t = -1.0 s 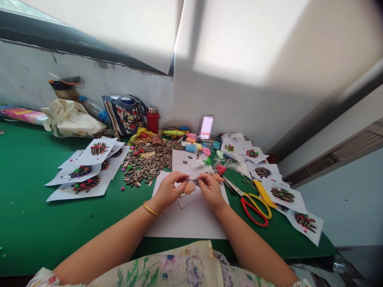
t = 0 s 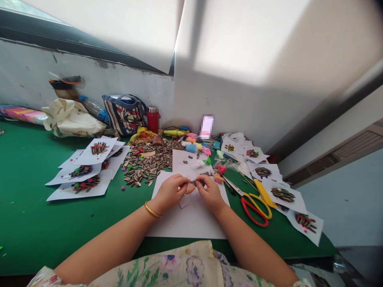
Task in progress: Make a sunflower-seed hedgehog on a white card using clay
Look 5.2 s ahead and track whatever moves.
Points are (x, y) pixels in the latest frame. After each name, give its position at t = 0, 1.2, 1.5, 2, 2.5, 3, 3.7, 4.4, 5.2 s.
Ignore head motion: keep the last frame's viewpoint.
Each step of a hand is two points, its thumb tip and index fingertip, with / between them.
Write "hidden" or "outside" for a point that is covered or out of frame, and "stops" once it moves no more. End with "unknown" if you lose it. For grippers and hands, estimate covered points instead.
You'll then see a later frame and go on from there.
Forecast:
white card with orange clay hedgehog body: (189, 192) (189, 192) (189, 192) (187, 191) (182, 198) (177, 196) (177, 198) (177, 198) (184, 196)
left hand: (186, 184)/(191, 183) (189, 182)/(186, 172) (189, 181)/(189, 172) (178, 182)/(181, 175) (180, 184)/(185, 181) (179, 185)/(186, 179) (175, 181)/(178, 175) (174, 184)/(177, 177) (180, 186)/(186, 181)
right hand: (198, 183)/(196, 182) (193, 186)/(187, 179) (196, 182)/(193, 179) (205, 177)/(201, 175) (196, 183)/(192, 181) (196, 188)/(189, 185) (197, 187)/(194, 183) (198, 191)/(196, 183) (198, 187)/(191, 180)

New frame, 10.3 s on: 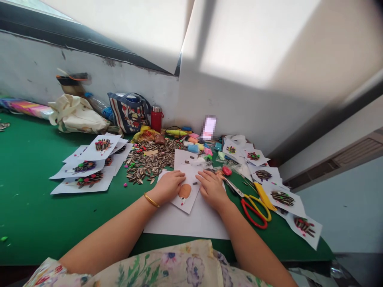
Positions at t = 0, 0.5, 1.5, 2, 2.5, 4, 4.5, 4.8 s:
pink plastic clay knife: hidden hidden hidden hidden (215, 183) (196, 178) (196, 179) (198, 182)
right hand: (202, 186)/(195, 178) (200, 186)/(195, 177) (201, 186)/(194, 175) (203, 185)/(196, 173) (212, 186)/(216, 184) (201, 181)/(196, 179) (199, 182)/(194, 179) (203, 184)/(198, 183)

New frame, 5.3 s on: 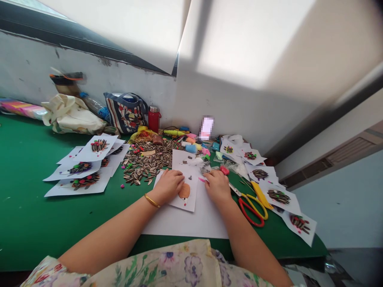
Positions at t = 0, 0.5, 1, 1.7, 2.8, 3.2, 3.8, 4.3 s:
small gray clay piece: (190, 178) (191, 178) (189, 181) (192, 187) (191, 188) hidden hidden hidden
right hand: (206, 180)/(203, 176) (193, 178)/(191, 177) (192, 181)/(190, 181) (194, 186)/(192, 187) (195, 190)/(192, 188) (196, 193)/(189, 189) stops

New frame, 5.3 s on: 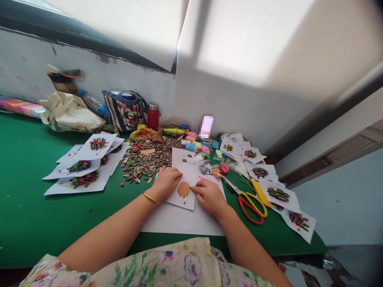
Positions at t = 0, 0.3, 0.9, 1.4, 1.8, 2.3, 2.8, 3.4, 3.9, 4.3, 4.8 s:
left hand: (180, 176)/(183, 177) (180, 177)/(183, 176) (181, 177)/(183, 176) (192, 187)/(190, 189) (192, 186)/(192, 189) (182, 178)/(185, 178) stops
right hand: (199, 192)/(190, 188) (201, 189)/(192, 180) (200, 188)/(193, 179) (191, 189)/(191, 189) (192, 187)/(192, 189) (194, 187)/(193, 187) (192, 192)/(192, 191) (197, 192)/(191, 190) (201, 195)/(193, 191) (203, 209)/(200, 213) (209, 203)/(202, 198)

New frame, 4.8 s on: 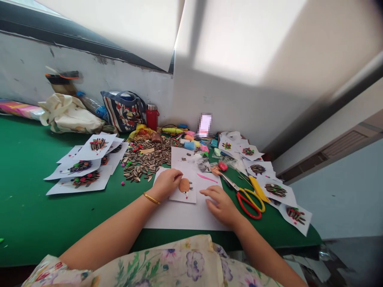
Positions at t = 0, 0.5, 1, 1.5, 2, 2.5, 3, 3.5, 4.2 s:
right hand: (208, 200)/(201, 195) (209, 214)/(202, 207) (202, 191)/(196, 184) (200, 187)/(193, 178) (199, 188)/(190, 182) (201, 189)/(191, 185) (201, 192)/(190, 189) (200, 191)/(190, 186) (193, 187)/(191, 186)

